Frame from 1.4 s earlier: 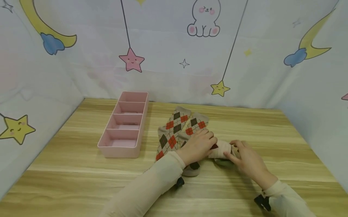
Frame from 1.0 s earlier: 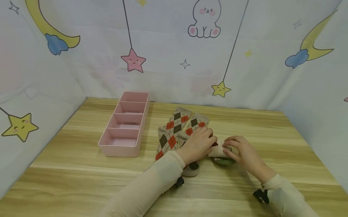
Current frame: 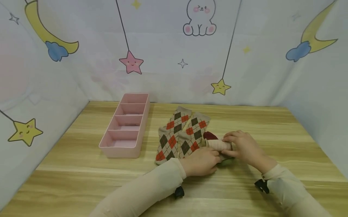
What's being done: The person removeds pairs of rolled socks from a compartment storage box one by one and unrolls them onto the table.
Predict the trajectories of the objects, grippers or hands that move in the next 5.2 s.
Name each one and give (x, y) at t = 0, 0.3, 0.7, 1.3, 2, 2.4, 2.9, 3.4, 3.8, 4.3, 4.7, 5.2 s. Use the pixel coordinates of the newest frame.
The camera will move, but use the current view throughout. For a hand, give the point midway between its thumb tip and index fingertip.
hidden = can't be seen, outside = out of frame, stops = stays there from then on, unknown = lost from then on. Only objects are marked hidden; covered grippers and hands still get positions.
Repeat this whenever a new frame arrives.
left hand: (215, 164) (212, 167) (207, 168) (207, 167) (207, 167) (207, 168) (208, 170) (208, 170) (208, 171) stops
right hand: (218, 145) (217, 144) (216, 139) (219, 135) (221, 135) (221, 136) (223, 134) (223, 130) (222, 127) (222, 125) (221, 126) (219, 130)

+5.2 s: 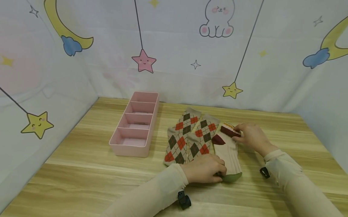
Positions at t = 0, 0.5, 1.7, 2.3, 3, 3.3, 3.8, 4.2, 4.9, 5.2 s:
right hand: (230, 134) (231, 128) (230, 123) (229, 124) (231, 119) (232, 117) (231, 116) (231, 117) (234, 115) (232, 119)

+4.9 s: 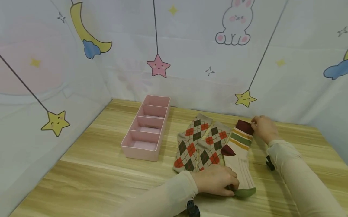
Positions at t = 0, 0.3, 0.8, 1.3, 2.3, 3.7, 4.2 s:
cream striped sock with maroon cuff: (237, 157) (237, 157) (237, 157) (238, 156) (255, 156) (262, 163) hidden
left hand: (229, 191) (230, 190) (230, 188) (232, 186) (251, 186) (259, 198) unknown
right hand: (247, 123) (245, 127) (244, 128) (245, 125) (263, 124) (266, 132) unknown

